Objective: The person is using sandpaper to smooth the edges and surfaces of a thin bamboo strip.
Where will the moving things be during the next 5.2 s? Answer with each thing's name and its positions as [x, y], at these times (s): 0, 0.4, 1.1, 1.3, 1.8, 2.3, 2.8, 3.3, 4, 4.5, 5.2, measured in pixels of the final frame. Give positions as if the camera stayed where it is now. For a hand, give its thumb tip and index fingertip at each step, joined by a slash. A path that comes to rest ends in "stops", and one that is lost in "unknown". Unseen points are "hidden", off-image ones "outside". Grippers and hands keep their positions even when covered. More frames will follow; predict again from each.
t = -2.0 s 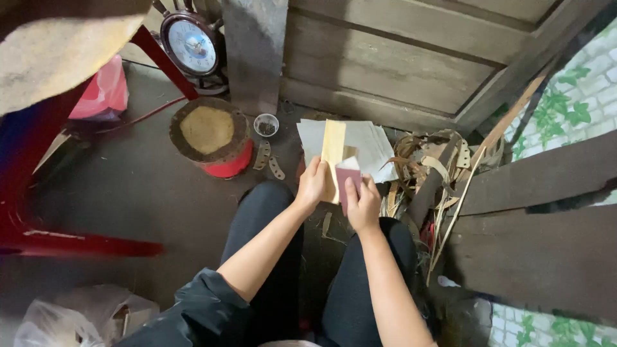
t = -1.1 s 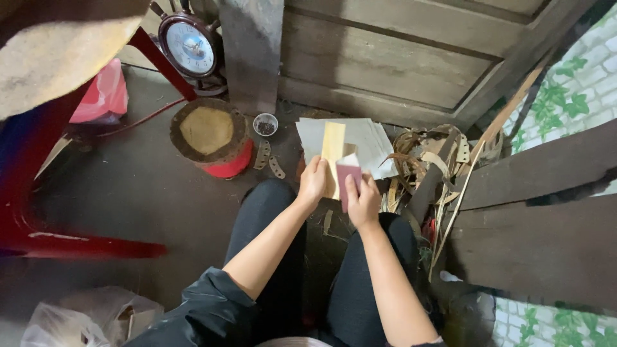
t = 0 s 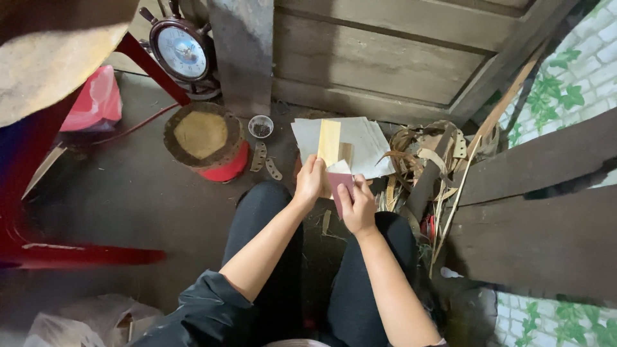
yellow bamboo strip: [328, 156] [327, 158] [324, 146] [332, 144] [322, 158] [325, 187] [322, 196] [335, 207] [333, 211] [328, 212] [333, 218]
folded maroon sandpaper: [340, 184] [345, 178] [370, 172] [372, 169] [382, 169] [368, 165] [370, 154] [358, 156] [357, 159] [340, 167] [340, 184]
left hand: [320, 159]/[325, 158] [318, 158]/[322, 156] [316, 148]/[317, 145] [323, 150]/[326, 143] [317, 161]/[324, 158] [323, 192]/[338, 193] [312, 196]/[336, 197] [331, 206]/[341, 187] [329, 215]/[339, 195] [327, 212]/[333, 193] [323, 213]/[337, 199]
right hand: [338, 187]/[340, 191] [344, 177]/[344, 185] [376, 166]/[371, 168] [378, 164]/[370, 166] [382, 156]/[376, 165] [360, 160]/[376, 175] [363, 149]/[383, 164] [351, 151]/[367, 169] [351, 157]/[366, 173] [334, 173]/[347, 191] [334, 192]/[347, 203]

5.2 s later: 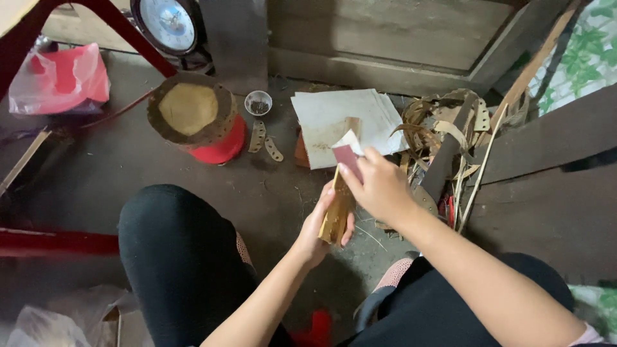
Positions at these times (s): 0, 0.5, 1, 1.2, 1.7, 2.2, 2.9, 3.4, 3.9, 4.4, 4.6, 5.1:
folded maroon sandpaper: [348, 157] [361, 146] [362, 147] [345, 158] [369, 148] [368, 148] [364, 143] [370, 144] [343, 166] [352, 154] [362, 153] [345, 168]
left hand: [330, 189]/[345, 175] [328, 190]/[348, 178] [324, 188]/[350, 183] [320, 185]/[348, 182] [324, 187]/[353, 185] [322, 189]/[350, 186] [321, 188]/[349, 184] [324, 191]/[349, 185] [323, 186]/[353, 201] [326, 189]/[352, 188] stops
right hand: [341, 167]/[356, 178] [354, 151]/[372, 163] [354, 152]/[370, 162] [338, 166]/[354, 178] [361, 150]/[375, 160] [360, 153]/[372, 158] [355, 150]/[367, 157] [361, 148]/[375, 151] [337, 179]/[347, 176] [349, 162]/[359, 166] [354, 164]/[370, 167] [340, 178]/[352, 171]

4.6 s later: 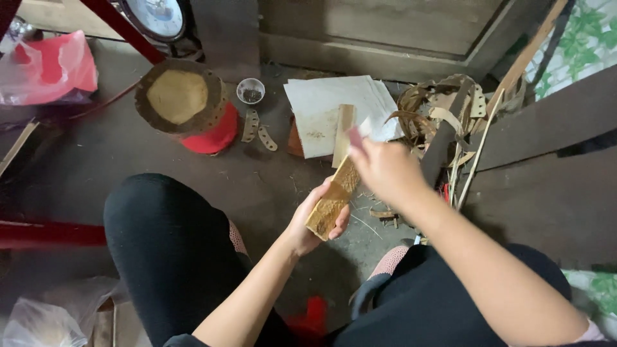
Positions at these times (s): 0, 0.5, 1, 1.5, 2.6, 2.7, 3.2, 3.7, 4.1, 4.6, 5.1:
yellow bamboo strip: [339, 189] [337, 188] [341, 194] [338, 195] [341, 189] [338, 185] [344, 183] [344, 184] [346, 181] [343, 178] [335, 176]
folded maroon sandpaper: [359, 141] [341, 156] [362, 137] [354, 145] [401, 123] [402, 127] [380, 136] [364, 139] [363, 138] [368, 132] [369, 145]
left hand: [324, 180]/[351, 177] [322, 178]/[349, 180] [330, 185]/[352, 176] [328, 185]/[350, 178] [324, 183]/[348, 174] [321, 181]/[346, 169] [328, 184]/[349, 177] [326, 181]/[342, 171] [330, 185]/[342, 171] [325, 181]/[340, 167] [317, 177]/[332, 166]
right hand: [351, 152]/[366, 155] [336, 166]/[348, 160] [352, 139]/[372, 142] [338, 151]/[357, 165] [394, 113]/[411, 132] [393, 116]/[412, 135] [366, 132]/[391, 153] [352, 161]/[367, 144] [352, 160]/[368, 145] [353, 144]/[367, 139] [360, 152]/[372, 153]

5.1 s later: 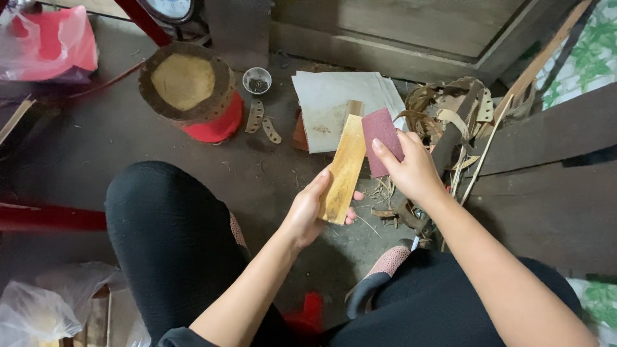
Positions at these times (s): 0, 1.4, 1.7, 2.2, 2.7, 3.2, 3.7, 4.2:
folded maroon sandpaper: [382, 141] [369, 148] [378, 143] [369, 142] [392, 132] [375, 145] [381, 137] [389, 131]
left hand: [326, 170]/[341, 159] [321, 170]/[334, 162] [324, 171]/[339, 168] [325, 171]/[342, 171] [331, 172]/[347, 170] stops
right hand: [372, 147]/[383, 148] [370, 156]/[371, 159] [373, 149]/[383, 158] [370, 152]/[375, 156] [387, 137]/[398, 145] [369, 152]/[378, 162] [377, 143]/[385, 150] [384, 137]/[395, 143]

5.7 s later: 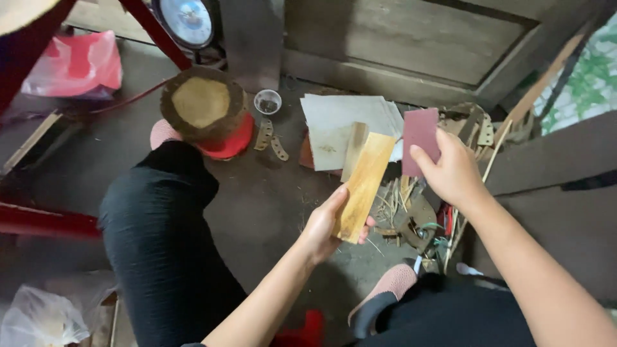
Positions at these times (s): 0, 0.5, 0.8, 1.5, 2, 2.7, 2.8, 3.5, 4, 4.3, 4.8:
yellow bamboo strip: [364, 187] [360, 197] [359, 195] [351, 197] [352, 196] [355, 198] [356, 199] [352, 197] [349, 199] [348, 197] [359, 201]
folded maroon sandpaper: [419, 141] [403, 157] [399, 157] [388, 164] [378, 176] [379, 172] [391, 161] [370, 174] [376, 166] [361, 180] [402, 149]
left hand: [343, 188]/[356, 179] [343, 198]/[355, 188] [342, 197]/[354, 187] [333, 201]/[345, 188] [334, 199]/[346, 188] [339, 201]/[351, 191] [339, 200]/[352, 191] [334, 201]/[347, 190] [334, 202]/[345, 192] [331, 201]/[342, 191] [343, 206]/[353, 195]
right hand: [407, 152]/[430, 158] [400, 164]/[419, 171] [393, 164]/[416, 177] [385, 171]/[397, 188] [379, 191]/[390, 201] [382, 186]/[395, 196] [388, 175]/[400, 184] [375, 187]/[386, 197] [380, 180]/[388, 191] [369, 195]/[373, 200] [399, 160]/[415, 169]

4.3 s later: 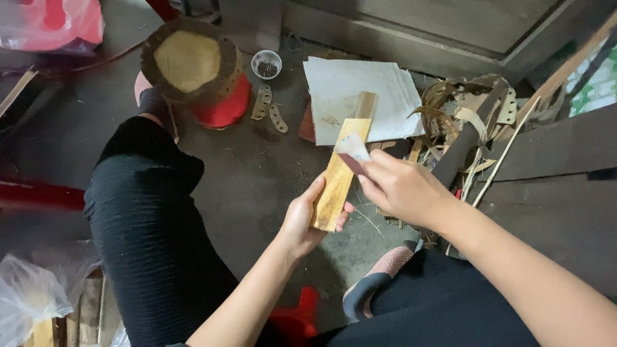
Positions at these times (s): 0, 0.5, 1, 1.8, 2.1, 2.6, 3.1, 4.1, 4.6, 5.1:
folded maroon sandpaper: [354, 156] [402, 121] [391, 123] [383, 124] [365, 139] [353, 144] [354, 146] [365, 138] [384, 123] [347, 154]
left hand: [321, 179]/[334, 167] [333, 185]/[345, 172] [332, 186]/[341, 177] [330, 188]/[338, 179] [327, 187]/[335, 180] [325, 185]/[332, 179] [324, 185]/[332, 180] [324, 186]/[334, 183] [331, 188]/[341, 185] [319, 183]/[330, 177]
right hand: [361, 174]/[367, 178] [398, 133]/[415, 145] [382, 133]/[406, 148] [371, 134]/[388, 150] [361, 153]/[373, 169] [350, 162]/[363, 175] [350, 158]/[356, 166] [359, 149]/[373, 164] [371, 131]/[385, 146] [345, 174]/[363, 188]

